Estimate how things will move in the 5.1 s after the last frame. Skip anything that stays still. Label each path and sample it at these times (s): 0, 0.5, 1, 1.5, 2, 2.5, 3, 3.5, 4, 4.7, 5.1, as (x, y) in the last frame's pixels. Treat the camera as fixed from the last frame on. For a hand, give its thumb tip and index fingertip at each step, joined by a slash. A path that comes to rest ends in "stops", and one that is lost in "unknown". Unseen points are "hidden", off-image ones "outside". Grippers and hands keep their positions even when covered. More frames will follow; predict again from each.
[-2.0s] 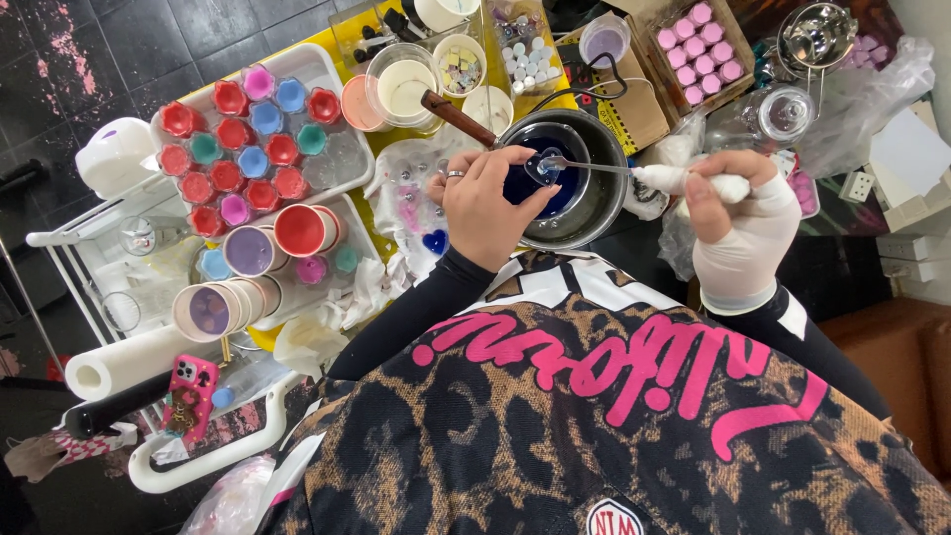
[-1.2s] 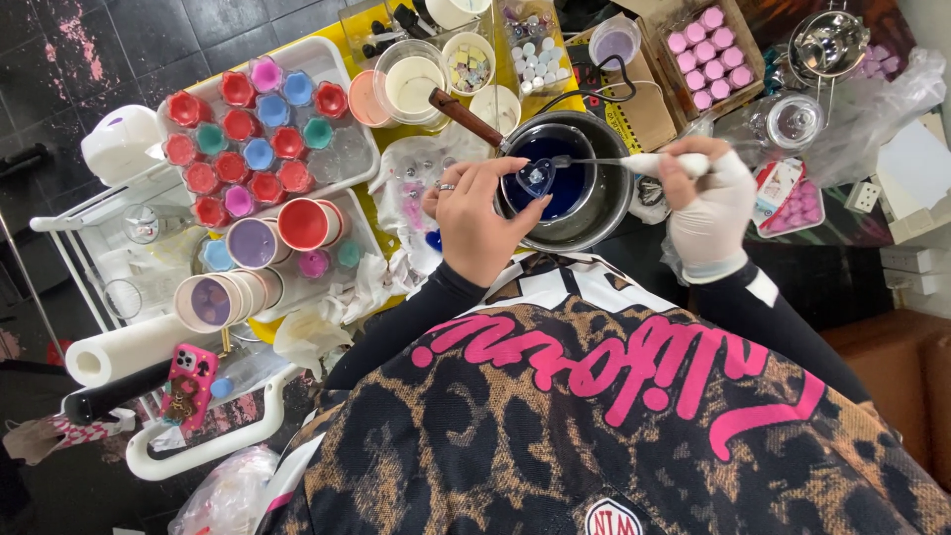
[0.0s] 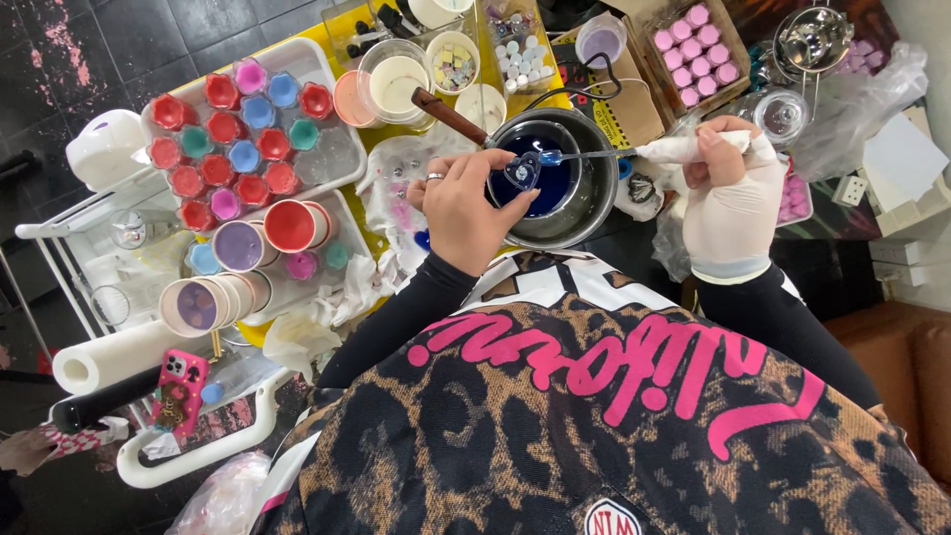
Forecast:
clear heart-shaped mold: (523, 171) (530, 171) (526, 175) (525, 178) (526, 176) (514, 189) (512, 203) (500, 199) (496, 212) (499, 197) (500, 201)
long metal spoon with white wrapped handle: (642, 150) (634, 163) (623, 180) (610, 192) (621, 185) (599, 164) (589, 157) stops
left hand: (530, 197)/(506, 162) (540, 194)/(513, 161) (536, 198)/(511, 165) (532, 199)/(508, 165) (533, 198)/(509, 166) (522, 213)/(497, 183) (522, 230)/(495, 194) (502, 222)/(488, 188) (500, 234)/(486, 199) (508, 219)/(482, 189) (506, 223)/(486, 191)
right hand: (712, 135)/(711, 133) (696, 158)/(700, 148) (671, 192)/(683, 194) (643, 208)/(660, 208) (664, 201)/(678, 201) (632, 165)/(635, 157) (618, 153)/(622, 145) (616, 160)/(619, 155) stops

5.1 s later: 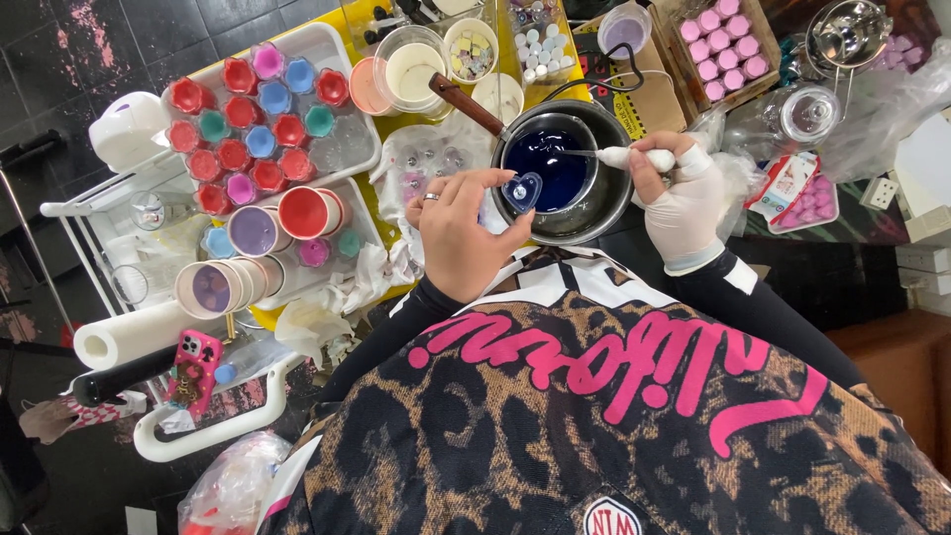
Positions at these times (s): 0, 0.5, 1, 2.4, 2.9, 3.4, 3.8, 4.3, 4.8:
clear heart-shaped mold: (522, 192) (523, 192) (514, 194) (537, 175) (524, 180) (523, 181) (538, 176) stops
long metal spoon with white wrapped handle: (611, 156) (605, 154) (620, 148) (646, 178) (605, 153) (620, 142) (653, 154) (646, 169) (632, 185)
left hand: (526, 215)/(508, 181) (527, 216)/(506, 182) (520, 219)/(499, 184) (545, 200)/(522, 166) (530, 202)/(508, 169) (530, 206)/(508, 172) (544, 201)/(524, 166) stops
right hand: (634, 158)/(637, 151) (642, 147)/(644, 142) (678, 134)/(674, 132) (699, 191)/(709, 191) (635, 151)/(639, 140) (682, 129)/(680, 127) (725, 142)/(725, 137) (707, 165)/(705, 159) (678, 199)/(687, 201)

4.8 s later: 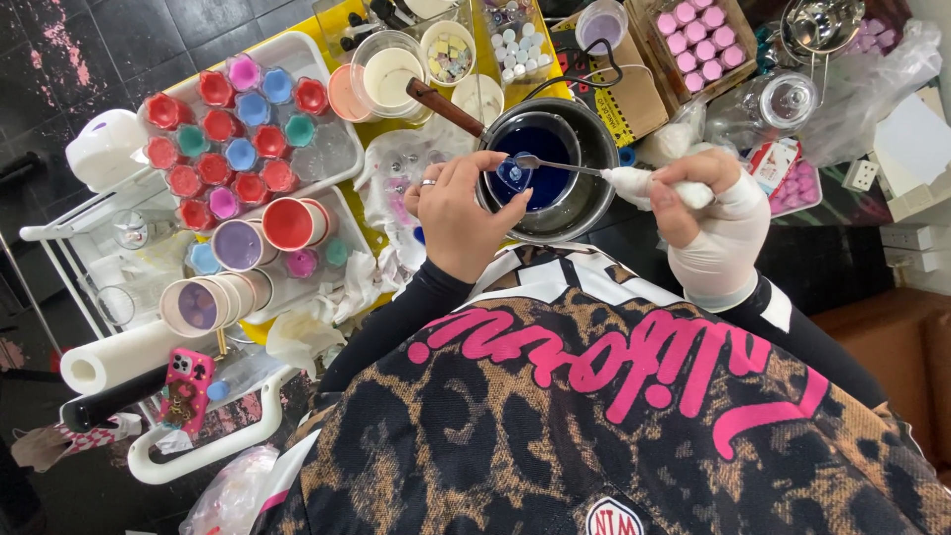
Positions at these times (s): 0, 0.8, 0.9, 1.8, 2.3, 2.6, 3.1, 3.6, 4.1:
long metal spoon with white wrapped handle: (611, 175) (581, 144) (582, 142) (624, 152) (609, 171) (626, 158) (582, 142) (603, 129) (622, 155)
left hand: (523, 197)/(500, 162) (512, 200)/(486, 170) (508, 202)/(484, 173) (524, 193)/(501, 160) (524, 192)/(501, 161) (523, 192)/(500, 159) (515, 192)/(491, 162) (511, 197)/(485, 166) (526, 197)/(503, 164)
right hand: (657, 187)/(666, 189) (625, 128)/(625, 121) (634, 125)/(631, 123) (692, 142)/(693, 134) (654, 182)/(666, 176) (679, 169)/(692, 159) (616, 136)/(616, 129) (663, 115)/(662, 114) (684, 146)/(684, 141)

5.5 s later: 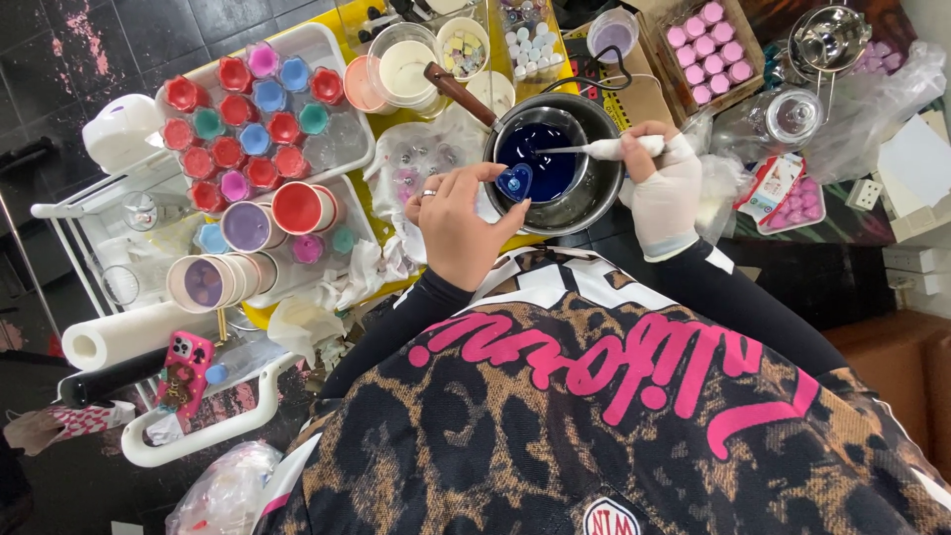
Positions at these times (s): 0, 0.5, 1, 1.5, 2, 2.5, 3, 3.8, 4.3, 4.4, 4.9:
long metal spoon with white wrapped handle: (591, 149) (605, 142) (613, 143) (619, 140) (631, 161) (623, 174) (610, 189) (584, 149) (615, 140) (621, 145) (620, 169)
left hand: (521, 205)/(500, 174) (520, 207)/(501, 170) (517, 201)/(506, 183) (521, 200)/(495, 155) (533, 195)/(511, 153) (533, 198)/(515, 159) (531, 198)/(513, 160) (510, 202)/(490, 166) (514, 202)/(492, 166) (519, 200)/(498, 163) (529, 201)/(510, 162)
right hand: (628, 140)/(629, 132) (660, 130)/(659, 126) (668, 131)/(669, 127) (680, 128)/(678, 126) (696, 149)/(699, 144) (673, 181)/(682, 172) (649, 206)/(662, 203) (632, 136)/(632, 131) (677, 126)/(677, 122) (686, 132)/(686, 126) (678, 164)/(678, 158)

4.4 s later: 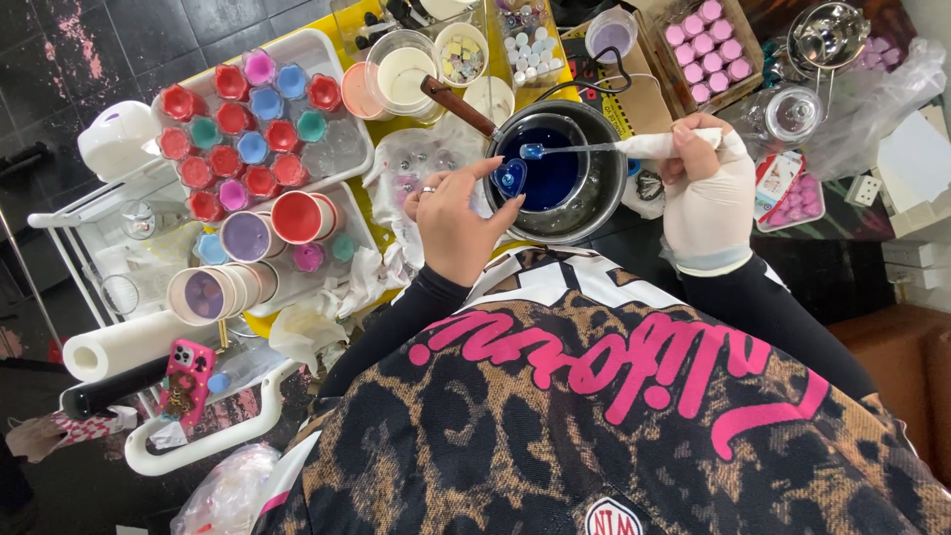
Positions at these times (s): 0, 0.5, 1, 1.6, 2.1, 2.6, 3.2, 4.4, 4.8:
long metal spoon with white wrapped handle: (621, 146) (620, 170) (607, 190) (594, 155) (612, 146) (629, 162) (610, 187) (607, 141) (615, 161)
right hand: (686, 132)/(686, 126) (678, 165)/(678, 159) (650, 201)/(662, 199) (624, 153)/(628, 144) (670, 134)/(668, 132) (694, 155)/(694, 148) (650, 201)/(663, 198) (668, 128)/(667, 123) (679, 150)/(682, 141)

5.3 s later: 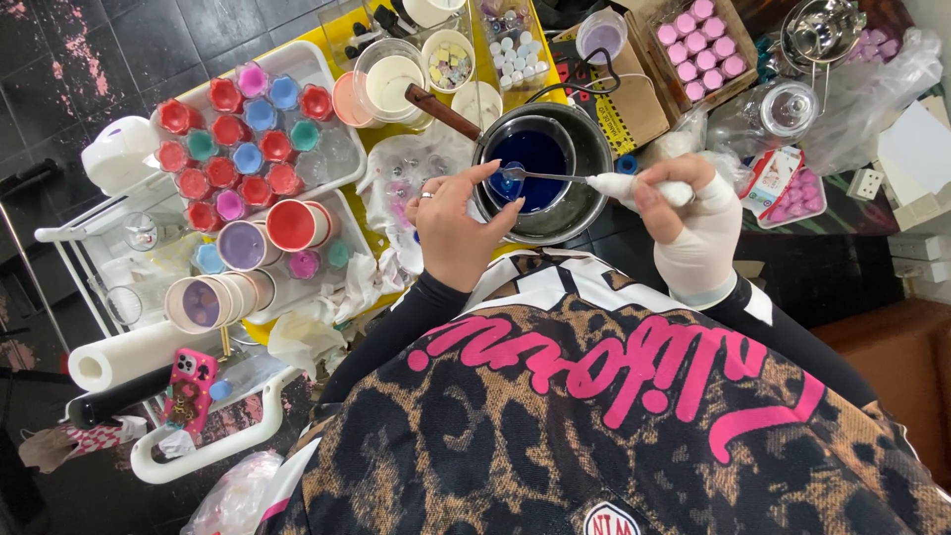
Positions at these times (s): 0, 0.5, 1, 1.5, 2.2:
long metal spoon with white wrapped handle: (596, 181) (628, 143) (580, 151) (610, 144) (604, 178)
right hand: (641, 193)/(650, 183) (680, 147)/(688, 138) (627, 140)/(627, 134) (676, 131)/(677, 124) (653, 184)/(662, 176)

